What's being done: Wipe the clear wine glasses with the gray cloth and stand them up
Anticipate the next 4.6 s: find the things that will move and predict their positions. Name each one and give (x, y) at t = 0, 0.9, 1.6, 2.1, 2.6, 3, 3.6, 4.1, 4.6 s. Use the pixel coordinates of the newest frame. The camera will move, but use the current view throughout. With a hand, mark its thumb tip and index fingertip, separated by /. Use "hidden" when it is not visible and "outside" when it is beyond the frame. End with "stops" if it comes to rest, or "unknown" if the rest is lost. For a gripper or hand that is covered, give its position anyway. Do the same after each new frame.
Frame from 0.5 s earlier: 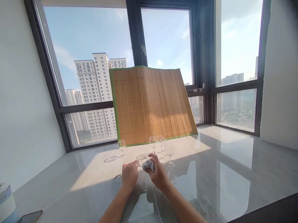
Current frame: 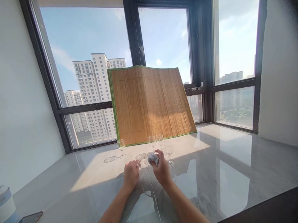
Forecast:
gray cloth: (153, 159) (150, 163) (146, 167) (147, 168) (158, 155) (149, 165) (157, 155) (154, 158) (153, 159)
clear wine glass: (145, 161) (145, 164) (143, 167) (143, 167) (142, 160) (133, 160) (147, 159) (152, 154) (154, 151)
left hand: (138, 164)/(142, 164) (136, 167)/(141, 164) (135, 167)/(139, 164) (137, 167)/(140, 166) (145, 164)/(145, 164) (138, 158)/(142, 161) (150, 167)/(150, 169) (152, 159)/(154, 159) (148, 158)/(149, 154)
right hand: (153, 161)/(154, 152) (154, 165)/(156, 150) (150, 175)/(146, 158) (151, 170)/(148, 156) (161, 159)/(163, 150) (149, 170)/(149, 158) (159, 161)/(161, 146) (156, 164)/(154, 151) (157, 166)/(154, 152)

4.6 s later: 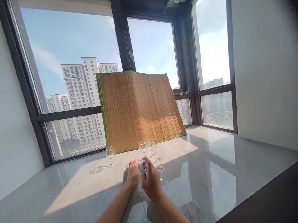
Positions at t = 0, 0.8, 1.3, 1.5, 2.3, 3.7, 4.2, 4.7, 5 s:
gray cloth: (142, 167) (139, 181) (138, 182) (138, 181) (140, 169) (147, 167) (176, 164) (178, 166) (179, 166)
clear wine glass: (110, 154) (111, 156) (111, 169) (119, 170) (128, 180) (127, 179) (140, 168) (145, 161) (145, 162)
left hand: (139, 166)/(139, 161) (115, 162)/(114, 162) (115, 176)/(117, 175) (117, 178)/(118, 175) (122, 183)/(125, 184) (121, 182)/(121, 187) (143, 176)/(143, 175) (149, 172)/(149, 172) (141, 180)/(139, 177)
right hand: (146, 174)/(143, 159) (143, 183)/(137, 169) (140, 187)/(136, 170) (144, 189)/(137, 168) (142, 173)/(142, 159) (149, 168)/(150, 156) (180, 166)/(177, 154) stops

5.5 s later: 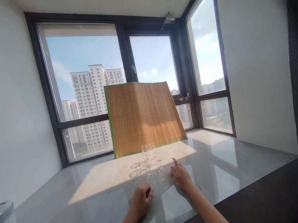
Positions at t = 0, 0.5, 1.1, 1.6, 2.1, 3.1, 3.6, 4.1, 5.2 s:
clear wine glass: (147, 163) (147, 163) (146, 164) (114, 162) (121, 159) stops
left hand: (151, 190)/(151, 196) (155, 188)/(153, 180) (155, 186)/(153, 176) (122, 173)/(119, 170) (154, 179)/(151, 169) (119, 182)/(117, 175) (121, 179)/(119, 173) (122, 178)/(121, 171) (169, 185)/(164, 171)
right hand: (173, 167)/(173, 159) (180, 175)/(171, 161) (178, 175)/(172, 164) (178, 174)/(173, 163) stops

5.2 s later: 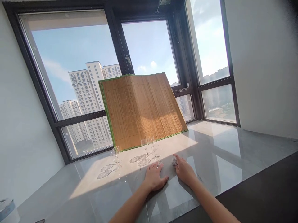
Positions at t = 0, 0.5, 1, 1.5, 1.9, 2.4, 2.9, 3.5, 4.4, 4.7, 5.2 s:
clear wine glass: (157, 155) (111, 172) (112, 170) (112, 170) (112, 170) (112, 170) (112, 170) (112, 170) hidden hidden hidden
clear wine glass: (144, 146) (144, 146) (144, 146) (144, 146) (144, 146) (144, 146) (146, 146) (129, 156) (124, 152) stops
clear wine glass: (151, 144) (151, 144) (151, 144) (151, 144) (151, 144) (151, 144) (151, 144) (151, 144) (151, 144) (151, 146) (125, 164)
clear wine glass: (152, 149) (152, 149) (152, 149) (152, 148) (138, 156) (124, 153) (125, 152) (125, 152) hidden hidden hidden
left hand: (168, 178)/(163, 164) (124, 187)/(120, 178) (135, 187)/(136, 179) (160, 166)/(159, 157) (150, 181)/(148, 168) (135, 163)/(130, 160) (153, 160)/(151, 154) (142, 170)/(135, 166) (159, 159)/(156, 152) (159, 161)/(156, 154) (136, 182)/(132, 174)

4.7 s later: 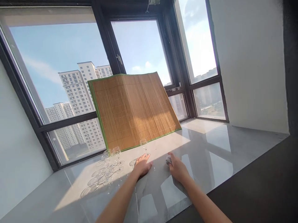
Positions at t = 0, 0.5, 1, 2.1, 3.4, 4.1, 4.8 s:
gray cloth: (169, 160) (169, 161) (167, 165) (167, 166) (128, 166) (142, 166) (135, 160)
clear wine glass: (144, 146) (116, 168) (113, 169) (114, 168) (125, 166) (135, 162) (134, 163)
left hand: (152, 162)/(150, 155) (129, 186)/(124, 178) (124, 187)/(124, 196) (119, 176)/(119, 177) (130, 168)/(135, 167) (133, 169)/(135, 172) (131, 167)/(133, 168)
right hand: (172, 163)/(168, 154) (172, 164)/(168, 156) (169, 161)/(166, 152) (171, 167)/(164, 155) (133, 166)/(124, 159) (140, 169)/(142, 157) (139, 161)/(133, 153)

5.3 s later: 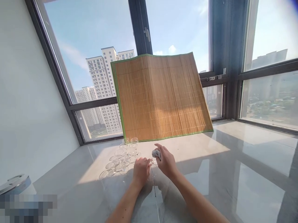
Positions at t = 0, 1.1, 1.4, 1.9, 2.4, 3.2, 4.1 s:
gray cloth: (156, 154) (164, 156) (164, 155) (163, 153) (163, 153) (164, 158) (164, 156)
clear wine glass: (155, 161) (158, 168) (158, 166) (156, 164) (157, 166) (157, 170) (155, 162)
left hand: (149, 164)/(151, 163) (150, 171)/(152, 173) (150, 169)/(153, 171) (149, 168)/(151, 170) (150, 168)/(151, 169) (149, 172)/(151, 173) (149, 168)/(151, 171)
right hand: (159, 156)/(155, 145) (164, 159)/(164, 149) (164, 156)/(164, 148) (162, 154)/(164, 147) (163, 155)/(164, 148) (164, 160)/(164, 150) (164, 157)/(164, 148)

